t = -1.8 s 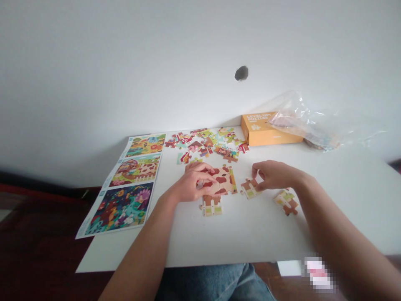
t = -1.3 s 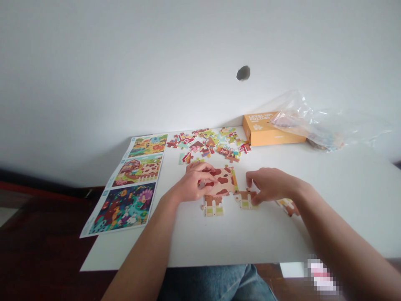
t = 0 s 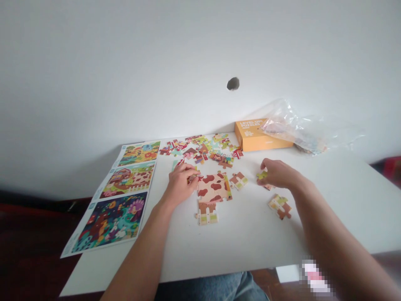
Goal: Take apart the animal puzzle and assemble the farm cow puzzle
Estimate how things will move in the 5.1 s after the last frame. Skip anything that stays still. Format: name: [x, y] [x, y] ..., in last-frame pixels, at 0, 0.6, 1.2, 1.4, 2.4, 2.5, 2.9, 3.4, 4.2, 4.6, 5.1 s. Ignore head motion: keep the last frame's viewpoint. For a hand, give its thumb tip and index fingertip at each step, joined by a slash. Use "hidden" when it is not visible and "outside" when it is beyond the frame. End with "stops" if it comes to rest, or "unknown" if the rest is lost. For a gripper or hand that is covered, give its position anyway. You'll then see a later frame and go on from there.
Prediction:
green and pink puzzle piece: [263, 178] [220, 180] [193, 187] [193, 190] [208, 176] [208, 178] [201, 180] [189, 172] [188, 199] [186, 202] [183, 205]
left hand: [196, 177]/[200, 175] [206, 181]/[209, 172] [192, 177]/[198, 176] [191, 182]/[197, 181] [203, 183]/[203, 187] [201, 180]/[203, 180] [202, 182]/[196, 184] [192, 174]/[186, 176] [193, 197]/[180, 214] [194, 203]/[174, 216] [195, 197]/[178, 210]
right hand: [259, 181]/[261, 172] [225, 172]/[229, 177] [223, 181]/[221, 181] [222, 183]/[221, 186] [218, 180]/[220, 185] [217, 183]/[220, 189] [216, 186]/[222, 193] [221, 184]/[219, 181] [221, 190]/[218, 183] stops

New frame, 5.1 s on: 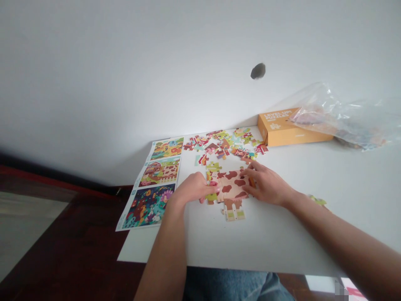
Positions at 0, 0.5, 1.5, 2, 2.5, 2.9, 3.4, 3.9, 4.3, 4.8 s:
brown and white fence puzzle piece: hidden hidden [268, 173] [268, 174] [254, 172] [260, 171] [271, 171] [287, 170] stops
green and pink puzzle piece: [212, 196] [216, 207] stops
teal and red puzzle piece: [202, 160] [202, 160] [202, 160] [202, 160] [202, 160] [202, 160] [202, 162] [205, 163] [209, 164] [207, 166]
partly assembled cow puzzle: [231, 186] [231, 186] [231, 186] [231, 186] [236, 190] [238, 195] [238, 195] [239, 196] [241, 201] [241, 201]
left hand: [219, 190]/[203, 201] [216, 178]/[205, 192] [223, 189]/[226, 174] [223, 188]/[228, 174] [226, 190]/[230, 177] [219, 174]/[223, 169] [206, 168]/[204, 160] [203, 167]/[203, 162] [208, 169]/[208, 166] [209, 169]/[207, 161]
right hand: [245, 185]/[241, 177] [247, 181]/[243, 177] [269, 173]/[274, 168] [300, 194]/[293, 182] [255, 176]/[251, 167] [254, 174]/[252, 174] [272, 162]/[265, 160] [251, 183]/[242, 181] stops

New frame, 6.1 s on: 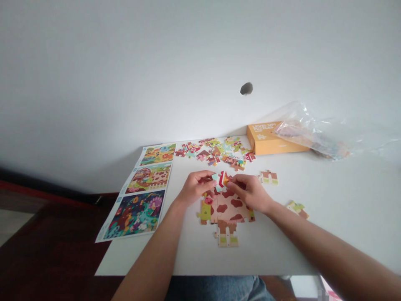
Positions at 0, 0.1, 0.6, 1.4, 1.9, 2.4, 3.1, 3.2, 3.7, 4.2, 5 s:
brown and white fence puzzle piece: [269, 177] [269, 177] [269, 177] [269, 177] [269, 177] [269, 177] [269, 177] [269, 177] [269, 177] [266, 175] [243, 226]
teal and red puzzle piece: [221, 179] [221, 180] [221, 180] [221, 180] [221, 179] [221, 180] [220, 179] [218, 175] [193, 171] stops
left hand: [218, 183]/[220, 178] [217, 183]/[220, 178] [218, 184]/[220, 180] [217, 184]/[220, 179] [217, 183]/[220, 180] [218, 184]/[220, 181] [216, 183]/[218, 181] [212, 177]/[213, 175] [194, 171]/[195, 164] [220, 196]/[224, 185] [221, 193]/[223, 183]
right hand: [227, 184]/[234, 192] [227, 184]/[233, 192] [228, 183]/[233, 191] [231, 183]/[235, 192] [231, 183]/[236, 191] [231, 182]/[235, 190] [230, 183]/[235, 191] [232, 181]/[238, 189] [266, 171]/[264, 165] [264, 179]/[267, 171] [243, 220]/[245, 214]

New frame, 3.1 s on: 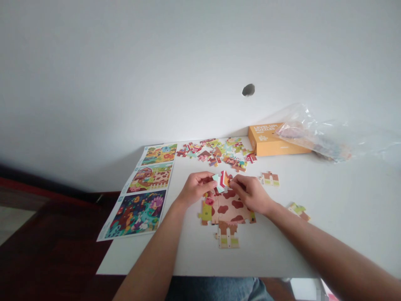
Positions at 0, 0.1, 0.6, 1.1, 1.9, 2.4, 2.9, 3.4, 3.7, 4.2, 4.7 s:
brown and white fence puzzle piece: [270, 179] [270, 179] [270, 179] [267, 177] [245, 227] [246, 229] [246, 229] [246, 230] [246, 230] [246, 229] [258, 232]
teal and red puzzle piece: [222, 180] [220, 176] [195, 171] stops
left hand: [218, 183]/[219, 182] [213, 178]/[215, 176] [196, 171]/[196, 164] [221, 197]/[225, 186] stops
right hand: [231, 184]/[236, 192] [233, 182]/[239, 190] [267, 172]/[266, 166] [266, 180]/[268, 172] [244, 221]/[246, 215] [243, 224]/[241, 214] [243, 224]/[242, 217] [242, 226]/[242, 218] [242, 218]/[241, 218] [240, 212]/[247, 211] [245, 206]/[248, 207]

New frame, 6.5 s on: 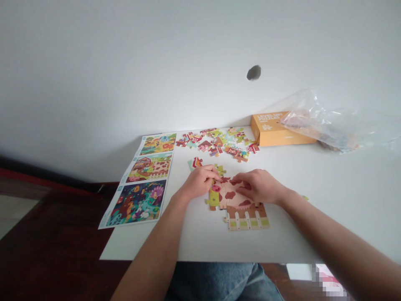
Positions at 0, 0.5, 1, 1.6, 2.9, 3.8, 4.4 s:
green and brown puzzle piece: [305, 198] [305, 198] [305, 198] [305, 198] [270, 177] [265, 165] [242, 167]
left hand: [210, 177]/[224, 181] [210, 172]/[219, 175] [213, 173]/[220, 174] [214, 174]/[221, 174] [217, 178]/[224, 178] [213, 175]/[223, 173] [220, 179]/[225, 174]
right hand: [239, 188]/[233, 184] [241, 184]/[243, 189] [255, 172]/[254, 171] [287, 192]/[286, 178] [265, 176]/[273, 173] [260, 169]/[266, 160] [246, 166]/[251, 176]

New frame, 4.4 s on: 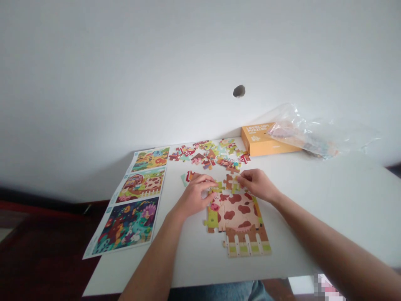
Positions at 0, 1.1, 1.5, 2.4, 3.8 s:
green and brown puzzle piece: [232, 181] [230, 186] [230, 186] [228, 180] [220, 247]
left hand: [214, 193]/[219, 187] [216, 198]/[222, 193] [216, 198]/[222, 193] [217, 197]/[221, 192] [221, 260]/[225, 240]
right hand: [239, 178]/[244, 187] [240, 176]/[241, 180] [234, 191]/[231, 175] [233, 183]/[230, 171] [228, 193]/[227, 195]

